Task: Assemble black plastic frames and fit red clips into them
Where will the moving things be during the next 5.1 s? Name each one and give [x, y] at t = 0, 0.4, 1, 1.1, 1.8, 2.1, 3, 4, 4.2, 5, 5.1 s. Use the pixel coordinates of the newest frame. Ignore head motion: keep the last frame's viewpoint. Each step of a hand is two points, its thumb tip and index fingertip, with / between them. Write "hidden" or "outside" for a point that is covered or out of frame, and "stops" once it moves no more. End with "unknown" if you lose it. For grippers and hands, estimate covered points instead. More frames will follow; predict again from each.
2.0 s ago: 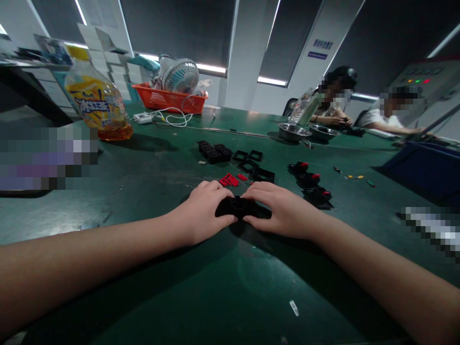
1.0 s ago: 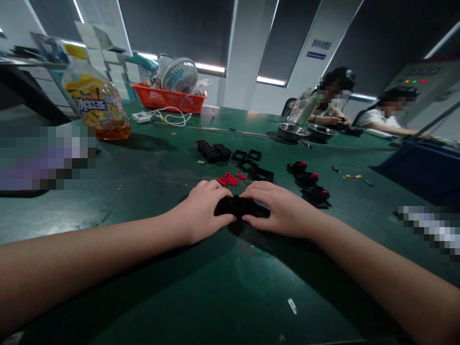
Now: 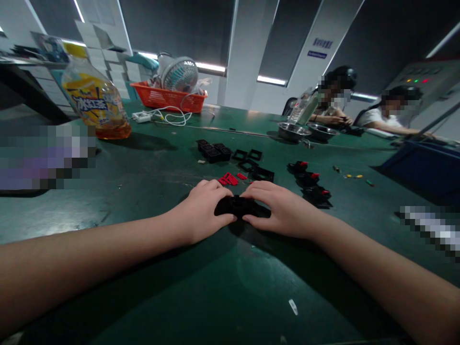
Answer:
left hand: [231, 216]/[232, 203] [232, 215]/[233, 203] [232, 216]/[232, 204] [233, 216]/[232, 204] [232, 216]/[231, 205] [233, 216]/[232, 204] [235, 220]/[232, 204] [245, 213]/[233, 194] [245, 206]/[232, 193] [238, 186]/[231, 193] [235, 182]/[232, 192]
right hand: [245, 217]/[241, 206] [245, 217]/[241, 206] [245, 216]/[241, 206] [245, 217]/[241, 206] [245, 217]/[241, 207] [245, 218]/[242, 207] [246, 219]/[242, 208] [246, 220]/[241, 207] [247, 221]/[240, 205] [259, 200]/[246, 197] [262, 197]/[247, 196]

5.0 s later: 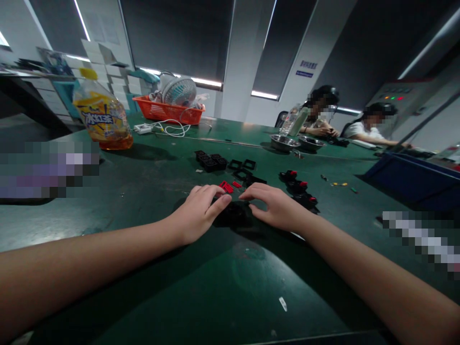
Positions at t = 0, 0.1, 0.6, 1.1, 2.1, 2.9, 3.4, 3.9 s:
left hand: [232, 193]/[226, 200] [229, 190]/[227, 199] [229, 189]/[229, 201] [232, 195]/[228, 199] [235, 213]/[227, 199] [235, 223]/[227, 206] stops
right hand: [252, 206]/[240, 204] [254, 203]/[241, 203] [256, 204]/[245, 205] [255, 197]/[242, 195] [253, 196]/[241, 190] [249, 201]/[235, 185] [249, 203]/[242, 200] [249, 201]/[239, 203]

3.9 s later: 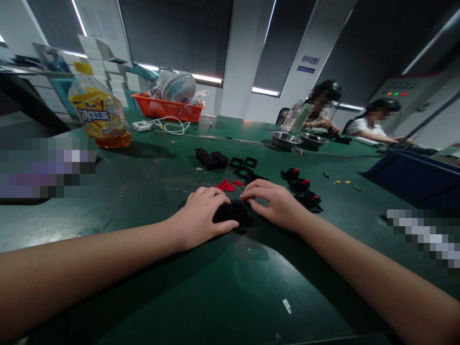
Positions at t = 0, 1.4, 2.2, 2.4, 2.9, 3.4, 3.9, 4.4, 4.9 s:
small red clip: [247, 200] [245, 200] [241, 200] [238, 204] [236, 204] stops
right hand: [250, 200]/[241, 201] [247, 202]/[240, 200] [240, 203]/[240, 198] [238, 207]/[237, 202] [236, 207]/[235, 204] [234, 204]/[234, 202] stops

